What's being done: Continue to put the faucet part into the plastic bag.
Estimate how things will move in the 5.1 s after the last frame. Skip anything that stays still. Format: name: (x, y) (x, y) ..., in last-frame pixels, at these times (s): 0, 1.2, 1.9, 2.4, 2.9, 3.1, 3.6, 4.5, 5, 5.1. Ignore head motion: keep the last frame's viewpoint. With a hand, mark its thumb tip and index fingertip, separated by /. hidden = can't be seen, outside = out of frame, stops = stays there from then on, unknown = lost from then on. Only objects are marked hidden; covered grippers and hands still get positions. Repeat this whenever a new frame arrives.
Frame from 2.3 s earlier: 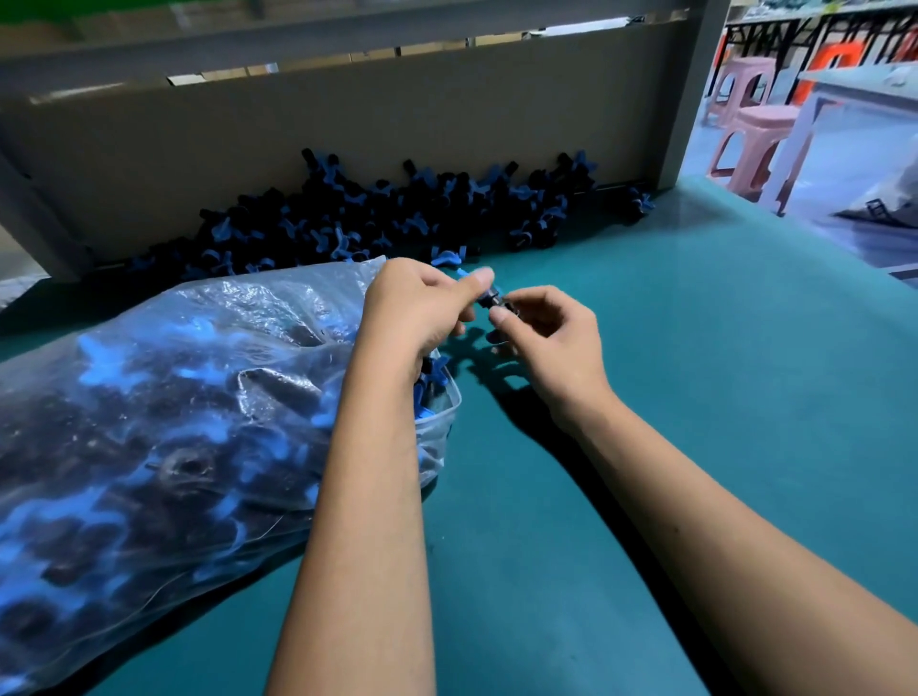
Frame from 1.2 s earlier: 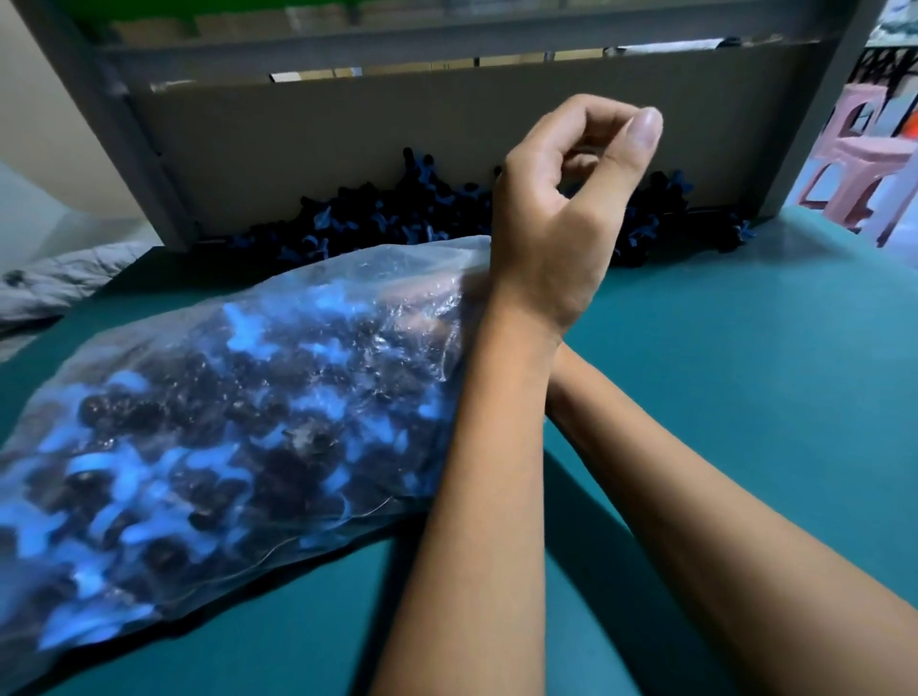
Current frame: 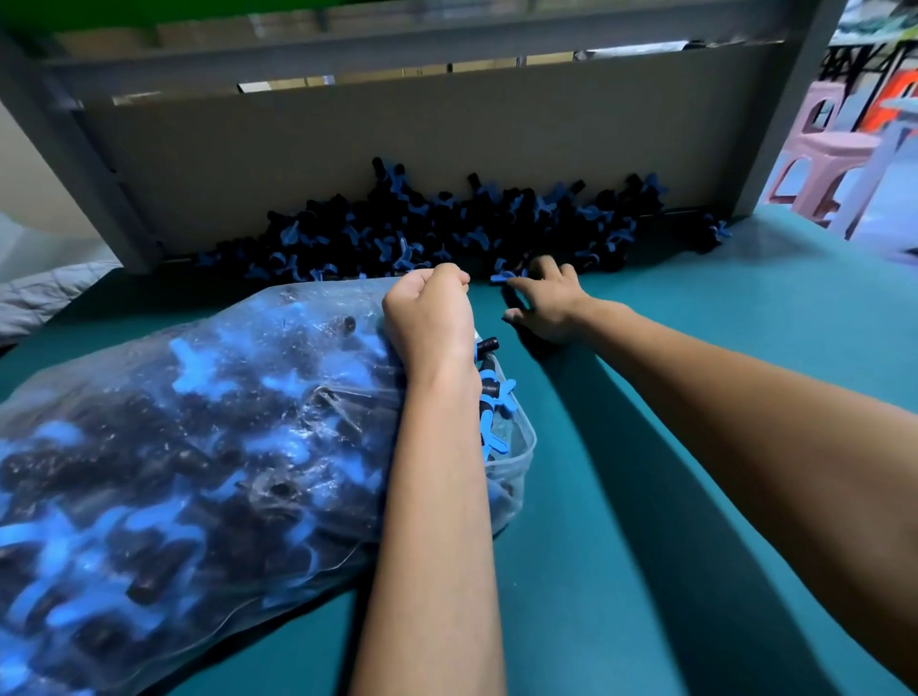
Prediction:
black faucet part with blue handle: (512, 280) (561, 336) (549, 335) (550, 313) (583, 306) (544, 313) hidden hidden hidden hidden
black faucet part with blue handle: hidden (607, 261) (607, 261) (607, 261) (607, 261) hidden hidden (603, 267) (571, 313) (569, 334)
left hand: (457, 283)/(464, 288) (540, 343)/(544, 329) (551, 339)/(530, 328) (545, 299)/(520, 312) (523, 203)/(537, 237) (550, 178)/(560, 179) (558, 163)/(573, 168) (529, 293)/(527, 310) (523, 298)/(525, 311) (520, 302)/(523, 311)
right hand: (503, 314)/(514, 285) (583, 340)/(571, 332) (569, 337)/(560, 333) (567, 333)/(590, 331) (593, 332)/(582, 336) (552, 340)/(547, 332) (442, 357)/(444, 348) (593, 286)/(597, 262) (585, 328)/(583, 329) (582, 349)/(580, 350)

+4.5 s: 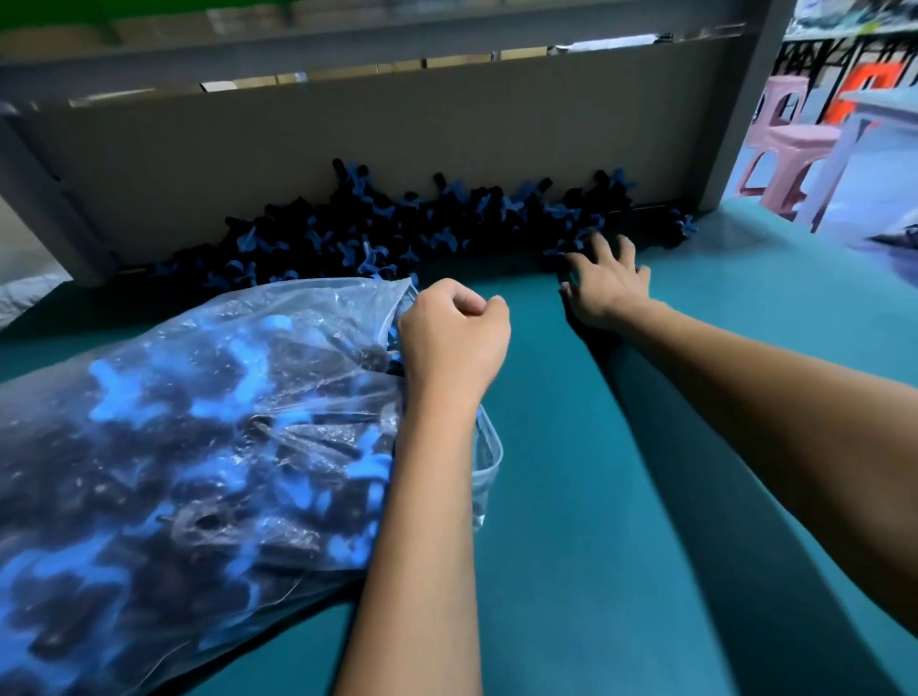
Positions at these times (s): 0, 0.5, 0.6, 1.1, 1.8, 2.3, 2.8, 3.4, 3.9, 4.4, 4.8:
black faucet part with blue handle: (571, 265) (537, 314) (535, 336) (531, 324) (527, 319) (539, 318) (541, 300) (506, 321) hidden hidden hidden
left hand: (488, 296)/(487, 314) (482, 301)/(485, 315) (480, 306)/(483, 315) (493, 316)/(506, 315) (504, 321)/(497, 310) (506, 312)/(492, 312) (498, 258)/(498, 289) (507, 185)/(531, 197) (527, 182)/(553, 185) (454, 242)/(470, 258) (520, 327)/(503, 333)
right hand: (561, 285)/(565, 260) (552, 328)/(551, 329) (548, 350)/(547, 352) (544, 338)/(533, 320) (564, 314)/(553, 319) (577, 312)/(566, 321) (556, 313)/(530, 333) (501, 331)/(497, 350) (427, 341)/(415, 319) (432, 337)/(440, 345) (544, 256)/(574, 244)

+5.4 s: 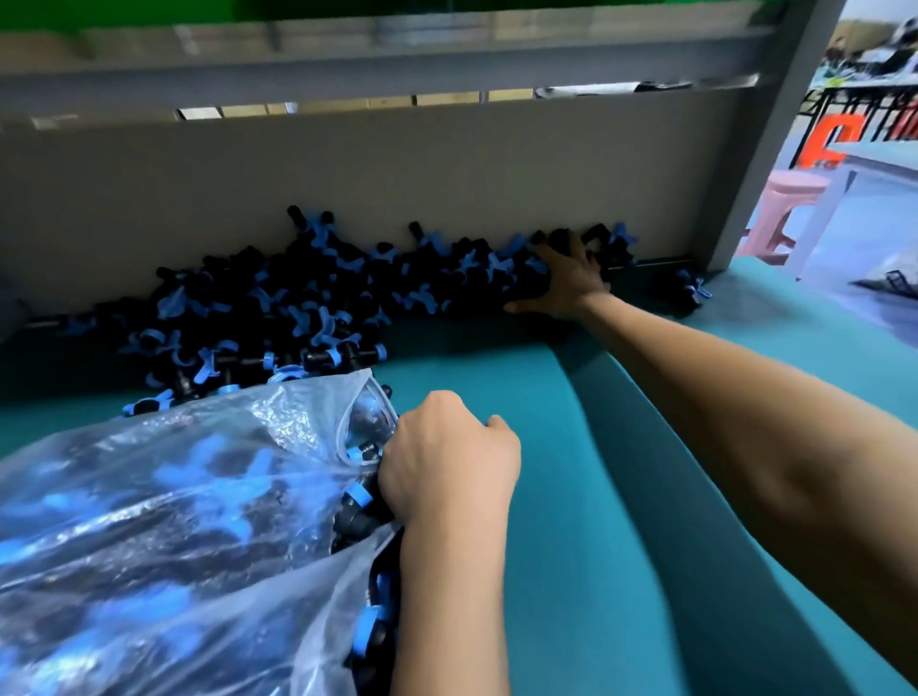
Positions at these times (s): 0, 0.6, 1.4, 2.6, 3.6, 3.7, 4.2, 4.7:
black faucet part with blue handle: hidden (524, 386) (548, 510) (529, 508) (528, 446) (490, 450) hidden hidden
black faucet part with blue handle: hidden hidden hidden hidden (580, 459) (580, 459) (580, 459) (557, 465)
left hand: (486, 412)/(464, 430) (509, 411)/(490, 427) (541, 493)/(530, 479) (519, 509)/(498, 498) (471, 366)/(505, 349) (501, 373)/(537, 352) (583, 398)/(627, 372) (512, 418)/(541, 422)
right hand: (509, 311)/(533, 241) (511, 421)/(516, 368) (558, 477)/(534, 539) (544, 514)/(549, 503) (573, 455)/(510, 491) (517, 468)/(506, 528) unknown

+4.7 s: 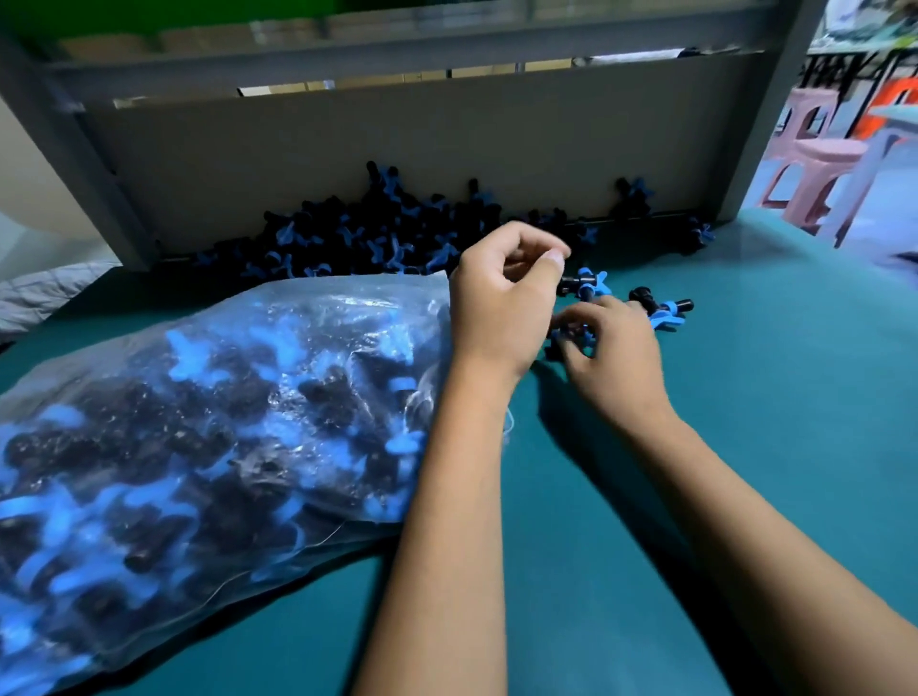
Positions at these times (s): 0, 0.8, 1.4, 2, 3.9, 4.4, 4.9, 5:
black faucet part with blue handle: (572, 337) (552, 323) (548, 318) (549, 295) hidden hidden hidden hidden
left hand: (542, 266)/(559, 266) (536, 304)/(538, 309) (537, 318)/(529, 304) (535, 288)/(529, 302) (573, 228)/(586, 244) (527, 228)/(545, 248) (554, 231)/(566, 256) (557, 244)/(564, 269)
right hand: (561, 337)/(547, 322) (582, 323)/(575, 310) (590, 316)/(593, 303) (572, 314)/(585, 310) unknown

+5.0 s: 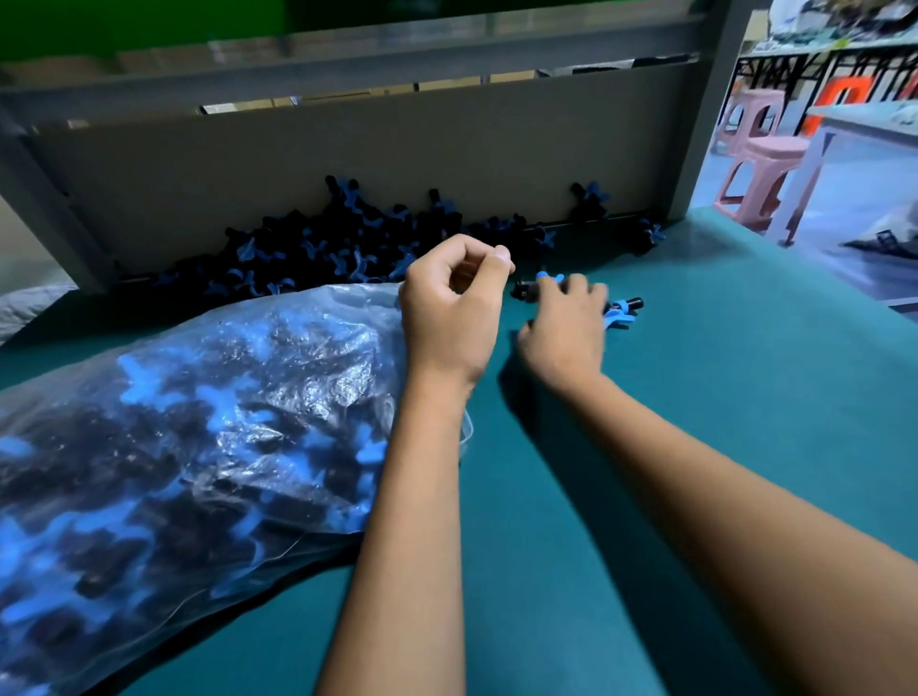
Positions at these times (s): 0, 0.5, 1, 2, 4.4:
black faucet part with blue handle: (618, 311) (547, 339) (525, 353) (525, 328) hidden
left hand: (498, 255)/(507, 278) (508, 339)/(505, 317) (512, 350)/(498, 343) (492, 329)/(481, 326) (498, 251)/(511, 252)
right hand: (532, 320)/(537, 294) (531, 328)/(535, 339) (533, 324)/(529, 336) (542, 311)/(544, 319) (524, 325)/(531, 315)

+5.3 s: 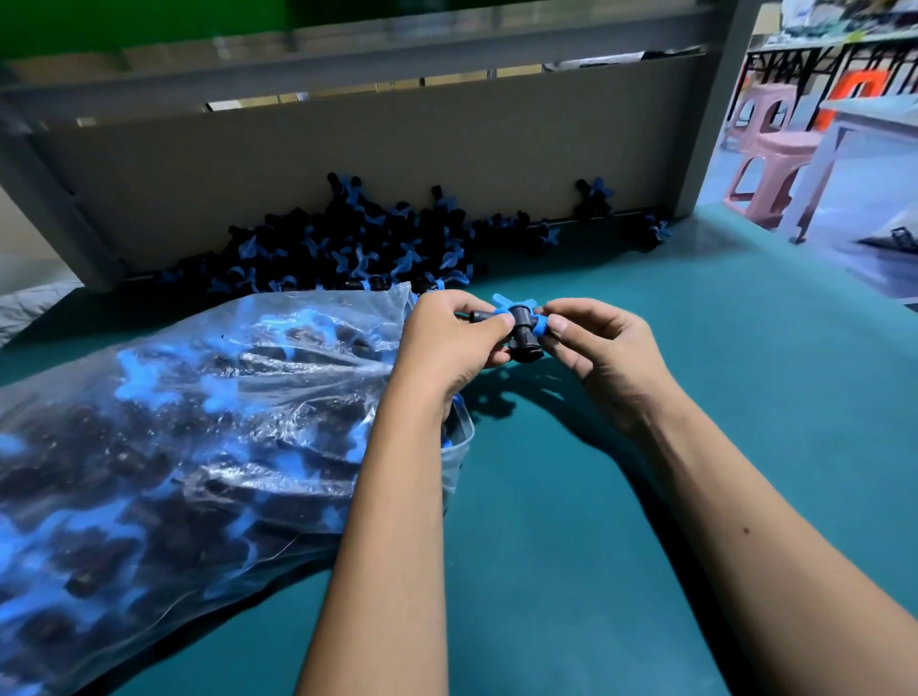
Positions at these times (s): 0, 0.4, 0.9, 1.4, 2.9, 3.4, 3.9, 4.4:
black faucet part with blue handle: (519, 324) (519, 316) (523, 319) (514, 294) hidden hidden hidden hidden
black faucet part with blue handle: hidden hidden hidden hidden hidden (450, 282) (508, 316) (503, 345)
left hand: (502, 322)/(497, 323) (482, 319)/(481, 317) (484, 328)/(481, 323) (510, 290)/(496, 296) (379, 237)/(402, 232) (362, 251)/(389, 257) (388, 247)/(410, 257) (495, 332)/(484, 327)
right hand: (550, 326)/(548, 314) (559, 313)/(565, 304) (542, 321)/(549, 306) (508, 333)/(525, 319) (431, 321)/(398, 307) (401, 317)/(396, 301) (512, 326)/(510, 313) (522, 331)/(520, 333)

